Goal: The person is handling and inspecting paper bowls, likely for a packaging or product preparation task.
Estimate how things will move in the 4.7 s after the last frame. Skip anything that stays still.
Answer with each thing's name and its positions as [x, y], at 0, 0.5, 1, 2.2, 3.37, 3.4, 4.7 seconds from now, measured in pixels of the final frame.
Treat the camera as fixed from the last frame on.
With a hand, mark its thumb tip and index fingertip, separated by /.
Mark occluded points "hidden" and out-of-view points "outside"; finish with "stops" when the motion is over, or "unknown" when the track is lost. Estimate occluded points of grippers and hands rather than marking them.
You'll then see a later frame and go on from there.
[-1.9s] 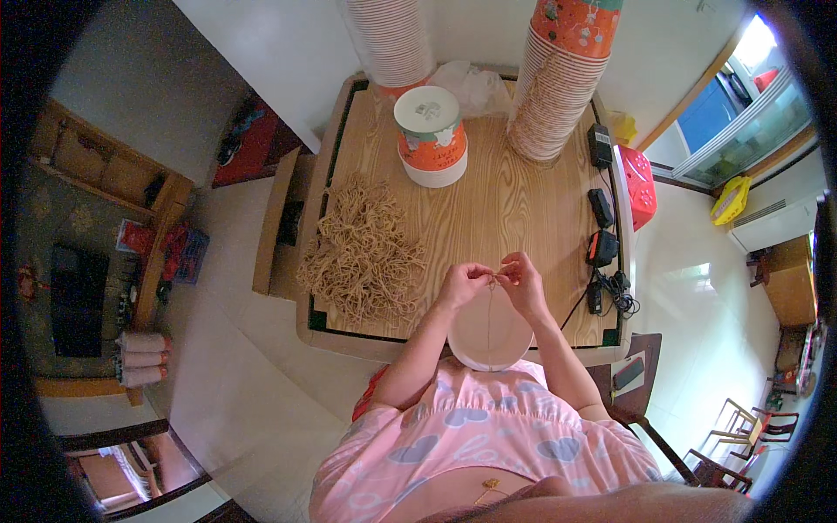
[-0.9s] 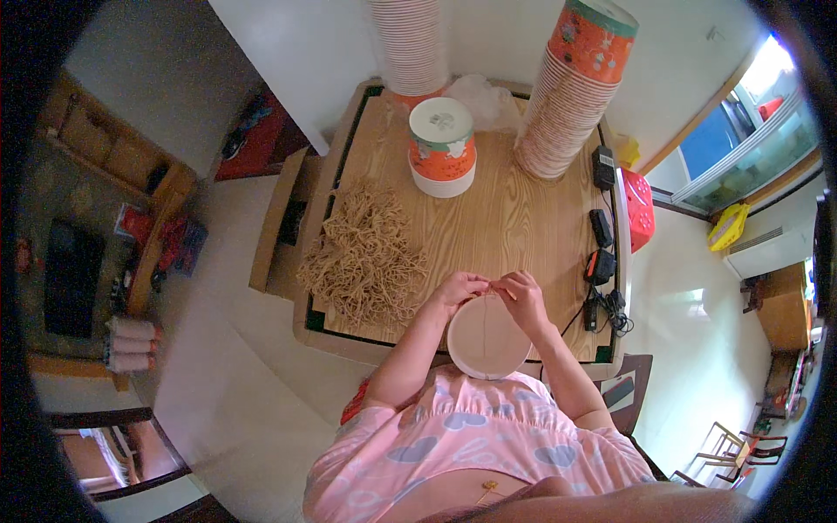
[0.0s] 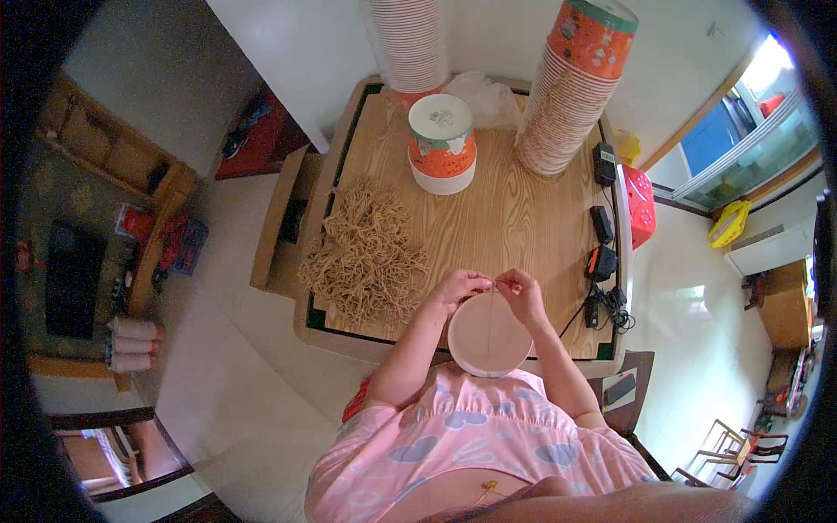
left hand: [489, 283]/[491, 283] [488, 280]/[490, 283] [490, 287]/[485, 269] [486, 281]/[486, 274] [483, 279]/[484, 278] [483, 279]/[484, 278] [484, 278]/[480, 266]

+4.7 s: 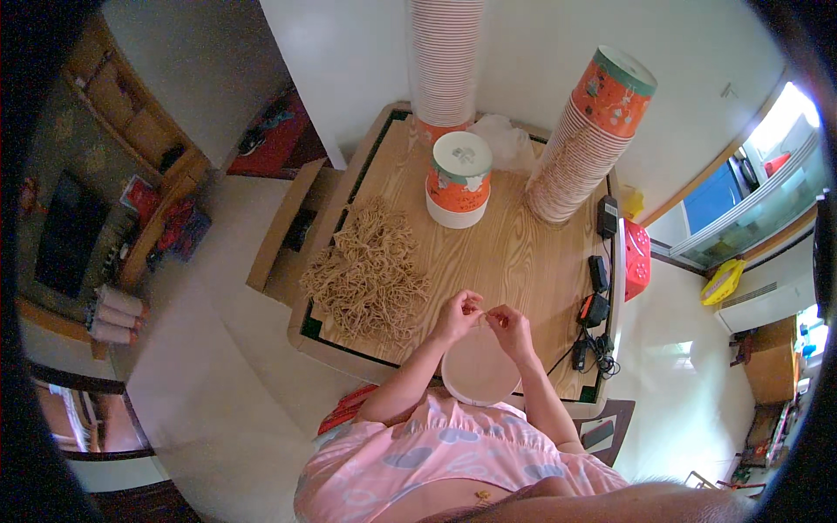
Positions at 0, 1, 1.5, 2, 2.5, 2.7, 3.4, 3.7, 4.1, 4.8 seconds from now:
right hand: [492, 318]/[494, 316] [489, 314]/[489, 316] [492, 308]/[491, 311] [490, 309]/[490, 310] [496, 303]/[495, 305] [491, 305]/[494, 307] [495, 306]/[496, 307] [498, 302]/[496, 302] [497, 300]/[496, 304] [495, 310]/[496, 319]

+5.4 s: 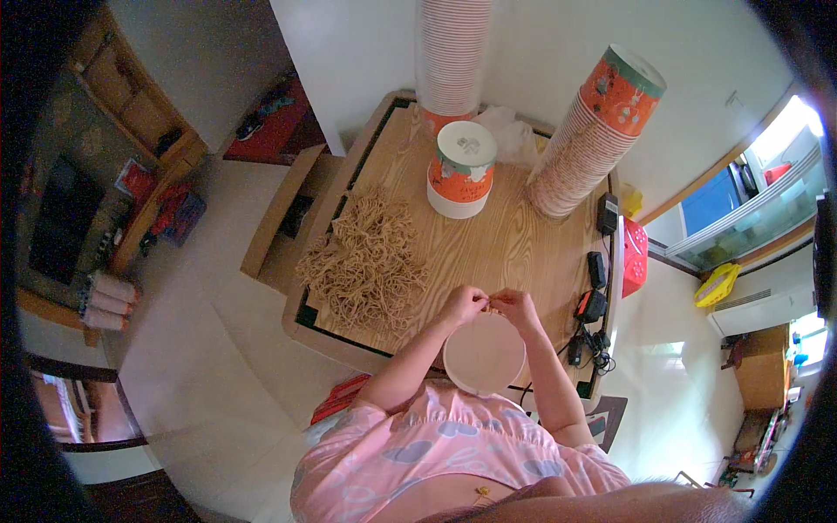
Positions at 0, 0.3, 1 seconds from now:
left hand: [487, 300]/[485, 303] [483, 303]/[480, 304] [489, 317]/[491, 314]
right hand: [492, 302]/[492, 302] [492, 307]/[491, 309] [497, 322]/[499, 324]

